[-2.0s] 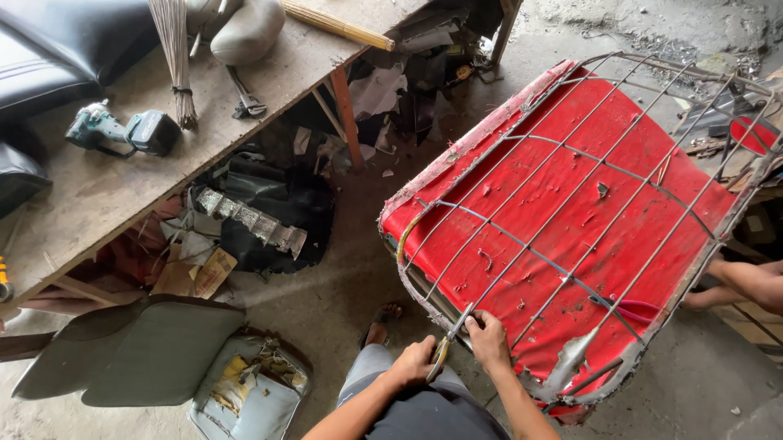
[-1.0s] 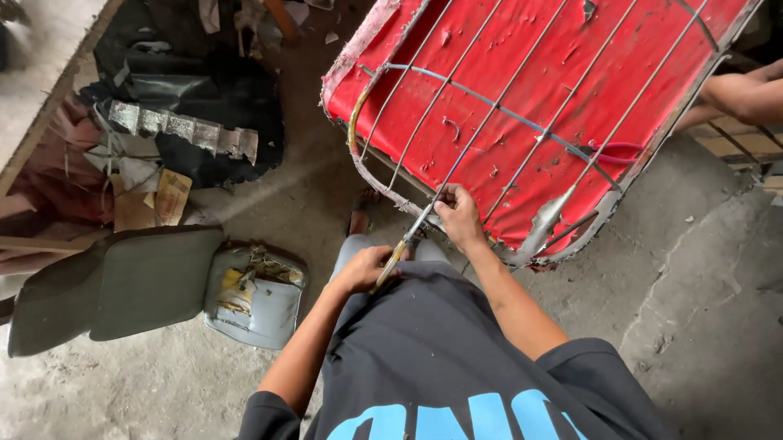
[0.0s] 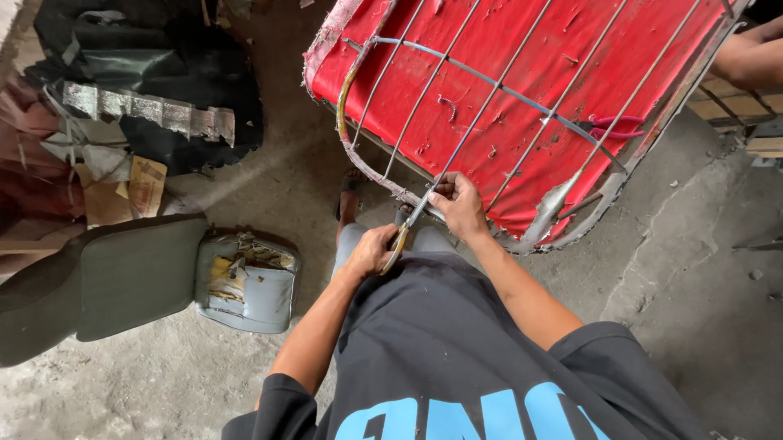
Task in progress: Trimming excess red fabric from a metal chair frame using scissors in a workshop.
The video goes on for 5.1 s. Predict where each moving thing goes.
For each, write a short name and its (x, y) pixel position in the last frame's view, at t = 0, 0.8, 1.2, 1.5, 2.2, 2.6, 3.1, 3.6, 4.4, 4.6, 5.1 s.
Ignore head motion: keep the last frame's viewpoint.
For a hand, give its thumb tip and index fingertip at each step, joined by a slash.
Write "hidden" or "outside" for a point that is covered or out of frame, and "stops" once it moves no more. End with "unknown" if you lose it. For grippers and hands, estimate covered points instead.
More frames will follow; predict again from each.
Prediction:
brass-handled scissors: (406, 226) (377, 223) (373, 225) (376, 234) (377, 238) (378, 243) (359, 225) (323, 174) (306, 179) (310, 177) (321, 179)
metal wire frame: (529, 59) (515, 59) (522, 61) (524, 62) (520, 57) (517, 53) (513, 64) (508, 61) (521, 20) (530, 4) (529, 10)
left hand: (404, 250)/(392, 244) (391, 241)/(383, 230) (380, 249)/(371, 236) (388, 261)/(378, 249) (387, 262)/(377, 255) (387, 268)/(377, 263) (361, 256)/(352, 244) (317, 208)/(310, 194) (304, 209)/(298, 202) (307, 211)/(301, 205) (314, 212)/(308, 206)
right hand: (428, 197)/(436, 181) (432, 194)/(432, 178) (424, 186)/(431, 181) (428, 196)/(426, 188) (435, 188)/(430, 184) (461, 174)/(452, 172) (426, 191)/(434, 189) (424, 192)/(421, 188) (438, 193)/(441, 197) (426, 195)/(435, 201) (418, 186)/(424, 195)

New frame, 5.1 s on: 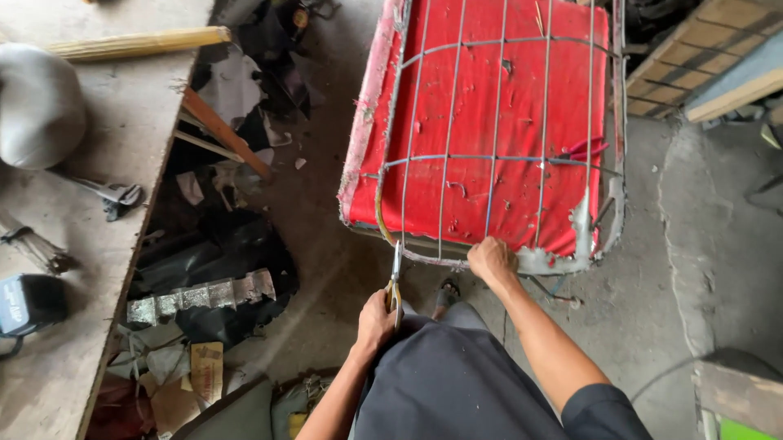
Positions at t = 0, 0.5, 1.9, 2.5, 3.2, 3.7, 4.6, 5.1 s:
brass-handled scissors: (394, 280) (406, 284) (399, 290) (407, 277) (435, 259) (472, 228) (440, 285) (446, 284)
metal wire frame: (499, 104) (500, 104) (497, 136) (500, 132) (502, 136) (505, 135) (498, 141) (497, 140)
left hand: (400, 309)/(391, 307) (409, 314)/(401, 309) (402, 320)/(391, 314) (411, 306)/(400, 302) (448, 283)/(432, 279) (468, 249)/(460, 242) (427, 313)/(420, 297) (433, 311)/(425, 299)
right hand: (476, 250)/(481, 257) (474, 251)/(482, 257) (485, 267)/(484, 266) (484, 257)/(489, 254) (491, 258)/(488, 251) (492, 257)/(490, 247) (485, 266)/(484, 262) (485, 260)/(480, 258)

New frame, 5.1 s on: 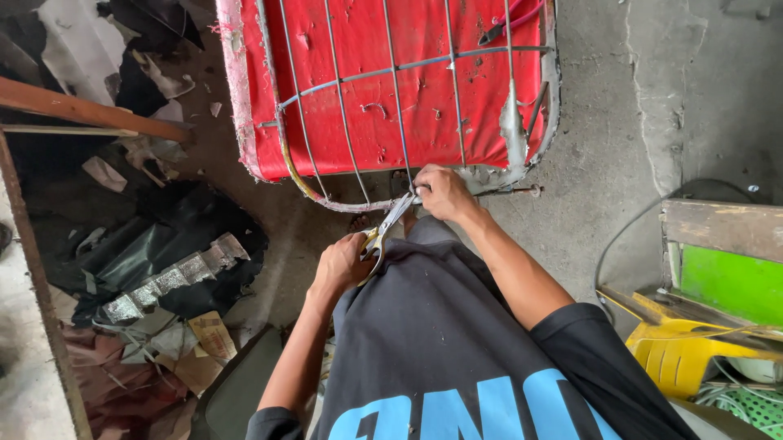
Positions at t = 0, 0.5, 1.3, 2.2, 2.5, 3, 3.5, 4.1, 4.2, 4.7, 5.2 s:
brass-handled scissors: (382, 229) (376, 229) (383, 226) (378, 232) (389, 236) (415, 234) (419, 214) stops
left hand: (373, 261)/(363, 250) (370, 262)/(360, 252) (376, 262)/(366, 252) (403, 255)/(389, 258) (421, 254)/(408, 261) (433, 261)/(416, 262) (426, 248)/(411, 240) (419, 238)/(410, 235) (426, 246)/(408, 236) (416, 236)/(408, 232) (412, 235)/(404, 233)
right hand: (420, 189)/(415, 187) (421, 193)/(417, 190) (419, 184)/(413, 185) (412, 188)/(411, 175) (408, 191)/(402, 173) (422, 192)/(416, 177) (426, 193)/(426, 188) stops

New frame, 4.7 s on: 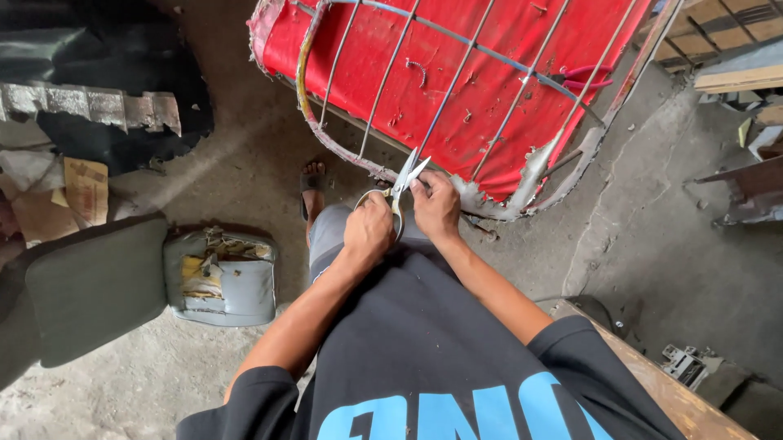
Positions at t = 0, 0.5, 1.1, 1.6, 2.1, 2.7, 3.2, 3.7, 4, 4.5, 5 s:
brass-handled scissors: (396, 192) (396, 194) (396, 191) (396, 191) (355, 193) (358, 197) (365, 198) (380, 199) (384, 200) (397, 201) (393, 193)
metal wire frame: (480, 31) (489, 20) (487, 15) (489, 17) (486, 18) (485, 16) (484, 24) (486, 20) (484, 24) (486, 29) (490, 21)
left hand: (381, 215)/(376, 207) (379, 212)/(373, 205) (380, 212)/(377, 209) (386, 207)/(377, 209) (358, 222)/(344, 214) (353, 228)/(339, 220) (356, 229)/(341, 210) (374, 225)/(358, 214) (380, 225)/(368, 221) (397, 223)/(386, 212) (386, 224)/(374, 212)
right hand: (415, 182)/(417, 178) (416, 180)/(419, 176) (417, 176)/(421, 172) (410, 179)/(416, 173) (409, 170)/(415, 167) (416, 175)/(414, 167) (417, 162)/(415, 172) (414, 182)/(416, 170) stops

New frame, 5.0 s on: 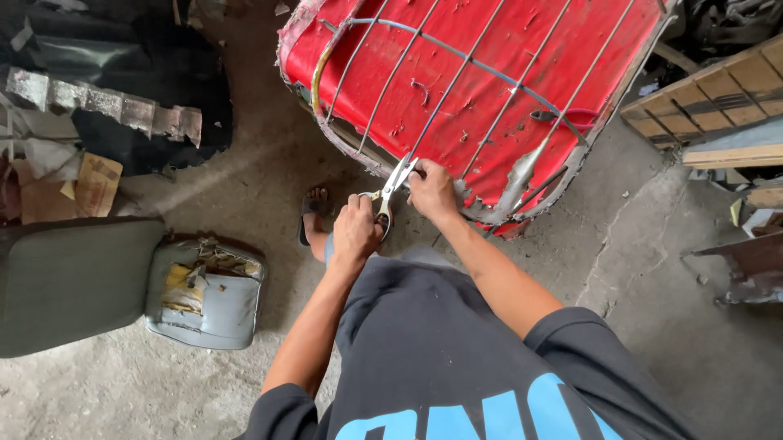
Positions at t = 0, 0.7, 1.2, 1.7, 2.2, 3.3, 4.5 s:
brass-handled scissors: (387, 193) (387, 192) (391, 194) (358, 212) (368, 210) (386, 193) (323, 219)
left hand: (376, 223)/(366, 209) (380, 225)/(368, 208) (403, 212)/(394, 208) (358, 242)/(345, 226) (358, 245)/(345, 221) (379, 221)/(372, 212) (320, 252)/(306, 220)
right hand: (412, 177)/(411, 170) (415, 175)/(412, 170) (413, 178)/(411, 169) (410, 183)/(406, 170) (417, 180)/(407, 173) (412, 176)/(422, 156) (411, 194)/(421, 196)

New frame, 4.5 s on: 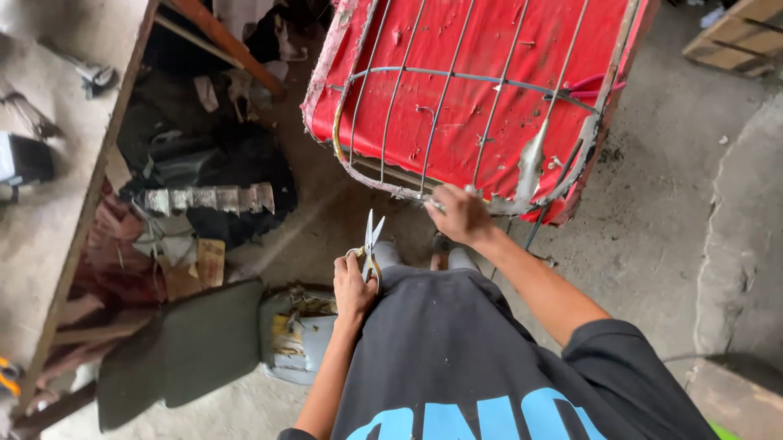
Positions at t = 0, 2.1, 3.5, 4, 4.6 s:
brass-handled scissors: (368, 248) (354, 355) (431, 284) (486, 300) (565, 323)
metal wire frame: (462, 43) (514, 20) (535, 11) outside outside
gray fabric scrap: (527, 171) (533, 170) (617, 202) stops
left hand: (372, 277)/(354, 252) (373, 354)/(361, 363) (454, 296)/(435, 300) unknown
right hand: (431, 207)/(440, 206) (513, 203)/(541, 195) (628, 106)/(604, 114) (579, 73)/(572, 85) (621, 68)/(614, 80)

